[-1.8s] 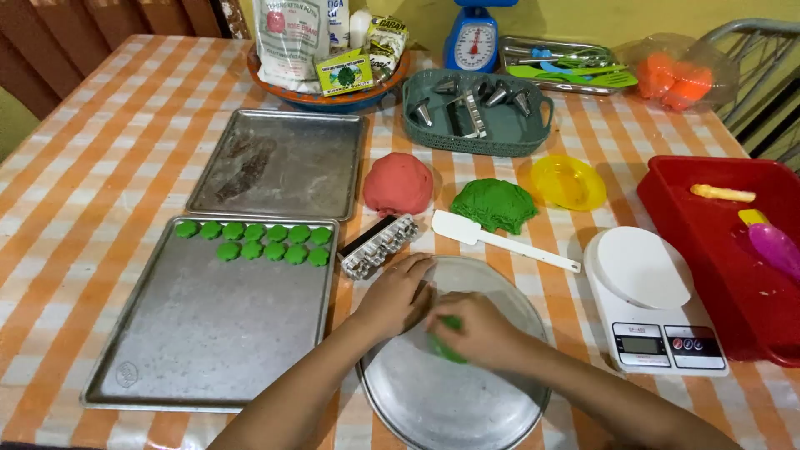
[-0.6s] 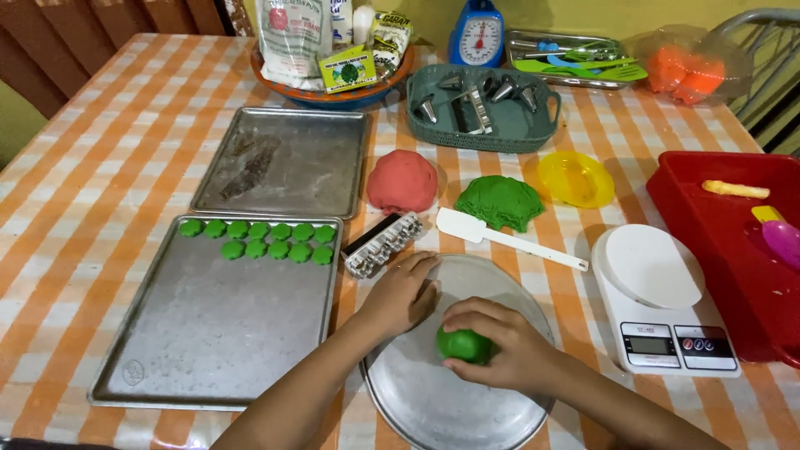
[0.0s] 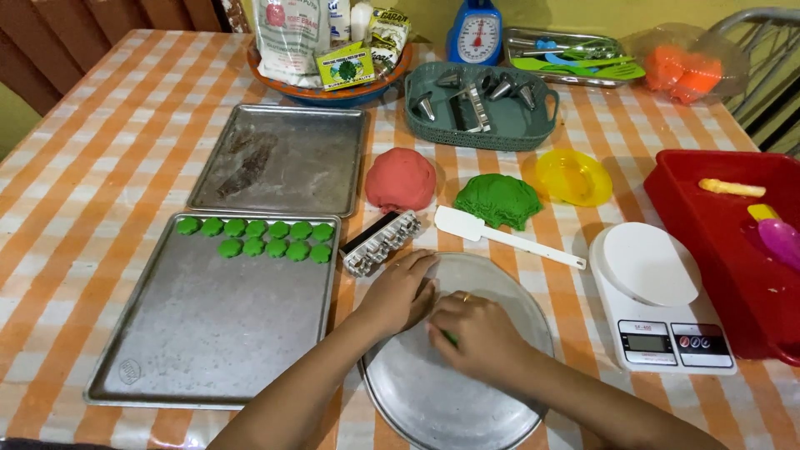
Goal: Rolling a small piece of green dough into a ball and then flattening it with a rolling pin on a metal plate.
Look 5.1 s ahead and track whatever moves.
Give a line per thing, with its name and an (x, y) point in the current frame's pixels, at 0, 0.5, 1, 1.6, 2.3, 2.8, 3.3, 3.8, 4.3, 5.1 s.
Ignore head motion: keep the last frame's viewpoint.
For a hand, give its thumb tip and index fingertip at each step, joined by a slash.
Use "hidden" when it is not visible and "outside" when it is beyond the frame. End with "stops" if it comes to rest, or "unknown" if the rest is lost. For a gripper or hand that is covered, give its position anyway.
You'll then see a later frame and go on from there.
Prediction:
small green dough piece: (452, 337) (450, 326) (453, 327) (453, 325) (459, 357) (465, 358) (464, 372) (460, 375) (456, 377) (457, 346)
left hand: (435, 282)/(439, 257) (418, 297)/(437, 255) (435, 288)/(436, 255) (432, 290)/(437, 260) (436, 283)/(437, 256) stops
right hand: (431, 327)/(439, 336) (429, 336)/(406, 289) (430, 322)/(418, 320) (431, 339)/(419, 291) (440, 383)/(436, 338) (434, 376)/(441, 350) (436, 369)/(446, 368) (433, 376)/(443, 376) (422, 378)/(436, 366) (430, 354)/(437, 324)

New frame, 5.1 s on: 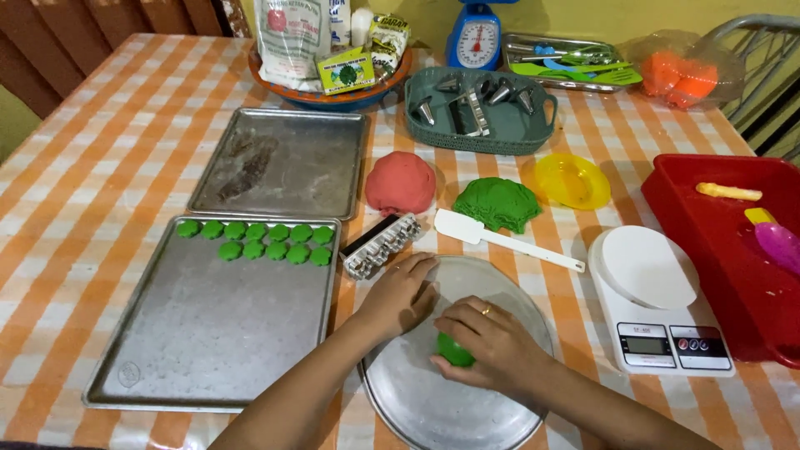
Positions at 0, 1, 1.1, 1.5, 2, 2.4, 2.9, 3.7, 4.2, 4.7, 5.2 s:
small green dough piece: (456, 349) (451, 346) (445, 350) (440, 346) (441, 351) (439, 349) (467, 320) (472, 327) (477, 328) (472, 343) (463, 347)
right hand: (429, 356)/(437, 326) (425, 344)/(423, 332) (419, 376)/(421, 368) (416, 372)/(419, 366) (427, 388)/(424, 378) (419, 383)/(422, 373) (459, 313)/(450, 291) (456, 335)/(466, 308) (457, 320)/(445, 321) (451, 343)/(444, 331) (448, 368)/(433, 332)

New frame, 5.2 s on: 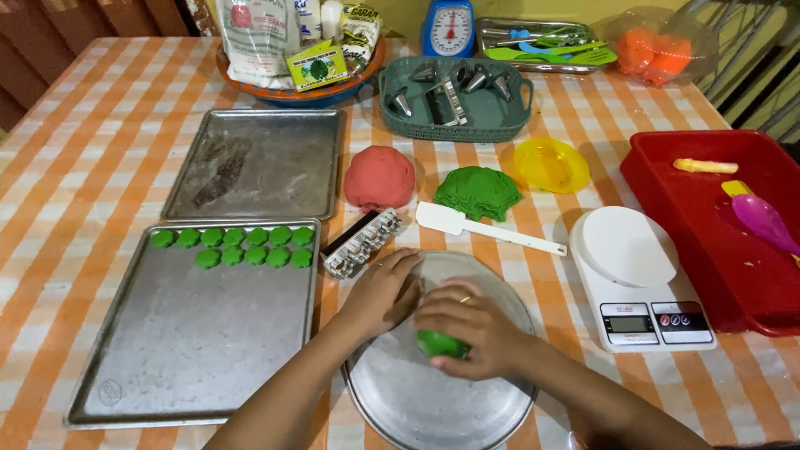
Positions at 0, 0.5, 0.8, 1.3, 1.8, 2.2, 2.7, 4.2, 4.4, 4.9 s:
small green dough piece: (444, 340) (458, 347) (461, 342) hidden hidden hidden hidden (447, 333) (445, 334) (433, 338)
steel rolling pin: hidden hidden hidden hidden (692, 205) (723, 178) (714, 178) (702, 182) (700, 183) (680, 189)
left hand: (419, 282)/(421, 255) (472, 346)/(476, 332) (471, 348)/(477, 331) (482, 367)/(488, 325) (486, 369)/(496, 317) (483, 358)/(493, 315) (480, 355)/(477, 326) (468, 349)/(466, 349) (464, 347)/(460, 338) (456, 350)/(453, 309)
right hand: (429, 363)/(414, 328) (692, 225)/(709, 216) (677, 252)/(692, 272) (678, 248)/(691, 263) (693, 236)/(710, 250) (729, 234)/(744, 243) (722, 232)/(732, 250) (715, 232)/(724, 246) (712, 232)/(728, 248) (687, 255)/(702, 255)

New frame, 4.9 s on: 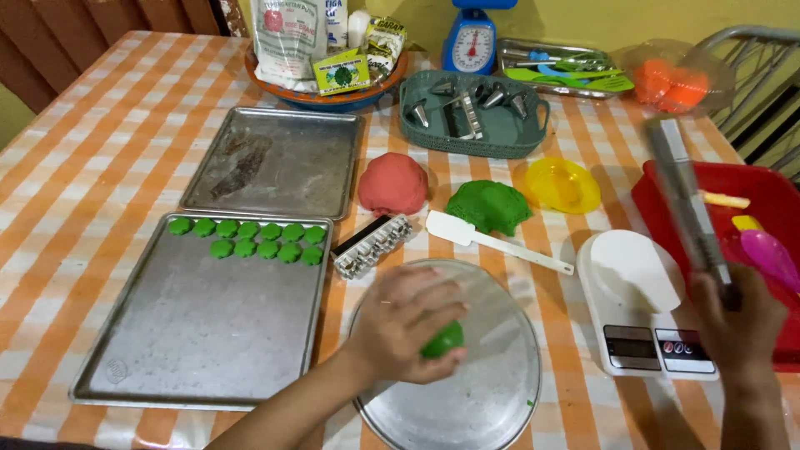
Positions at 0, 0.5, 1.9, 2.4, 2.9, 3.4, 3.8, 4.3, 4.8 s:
steel rolling pin: (694, 212) (461, 314) (444, 329) (447, 333) (444, 334) (443, 345) (446, 343) (445, 352) (441, 378)
left hand: (465, 349)/(465, 309) (415, 315)/(385, 298) (395, 324)/(378, 323) (398, 339)/(376, 330) (388, 314)/(357, 346) (385, 345)/(364, 339) (384, 338)/(376, 338) (383, 329)/(354, 362) (381, 380)/(366, 371)
right hand: (698, 277)/(713, 279) (504, 341)/(523, 305) (510, 322)/(504, 320) (500, 341)/(513, 335) (491, 339)/(521, 352) (485, 367)/(527, 347) (497, 363)/(507, 342) (493, 375)/(514, 356) (487, 397)/(519, 366)

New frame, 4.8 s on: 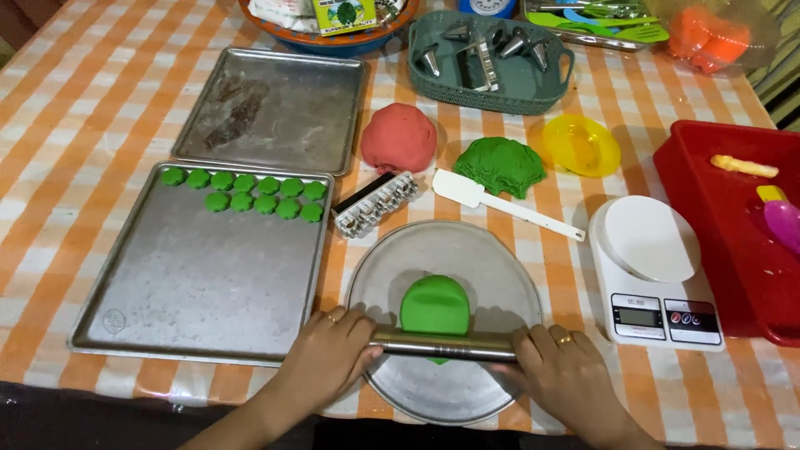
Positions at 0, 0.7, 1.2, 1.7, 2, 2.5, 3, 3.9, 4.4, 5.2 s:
steel rolling pin: (442, 346) (441, 349) (457, 285) (456, 274) (449, 262) (459, 255) (460, 243) (455, 266) (443, 268) (437, 300)
left hand: (382, 346)/(367, 336) (368, 354)/(373, 325) (412, 264)/(397, 243) (402, 242)/(398, 232) (400, 227)/(399, 218) (408, 223)/(405, 225) (400, 204)/(404, 208) (426, 270)/(408, 220) (410, 237)/(414, 208) (410, 314)/(390, 258)
right hand: (489, 367)/(524, 337) (530, 354)/(522, 336) (495, 317)/(501, 267) (486, 281)/(511, 240) (487, 263)/(510, 246) (498, 237)/(519, 259) (505, 204)/(530, 240) (499, 253)/(508, 241) (476, 255)/(474, 228) (460, 321)/(477, 261)

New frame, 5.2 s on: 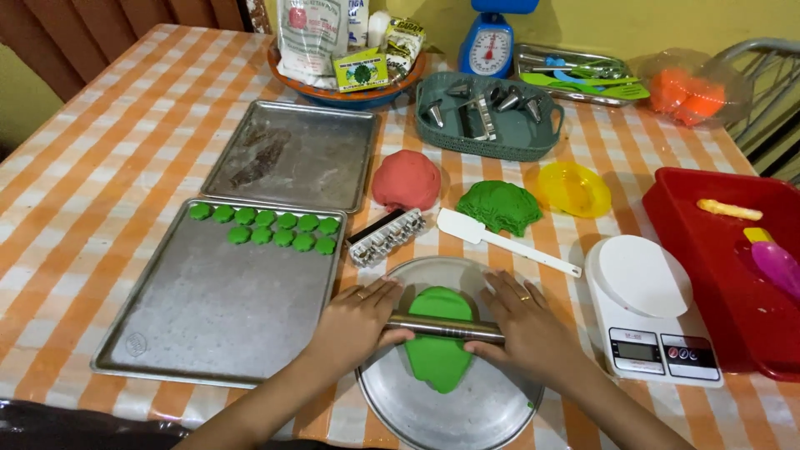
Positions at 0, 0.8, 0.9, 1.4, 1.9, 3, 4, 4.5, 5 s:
steel rolling pin: (442, 328) (446, 333) (453, 333) (453, 339) (450, 350) (439, 367) (439, 392) (438, 387) (440, 385)
left hand: (417, 340)/(399, 285) (409, 340)/(406, 302) (405, 319)/(385, 313) (399, 320)/(373, 331) (406, 378)/(371, 340) (407, 425)/(373, 348) (249, 363)/(213, 320) unknown
right hand: (465, 349)/(480, 291) (485, 351)/(493, 332) (497, 340)/(520, 339) (498, 359)/(523, 352) (497, 371)/(528, 356) (485, 437)/(524, 368) (508, 402)/(517, 378) stops

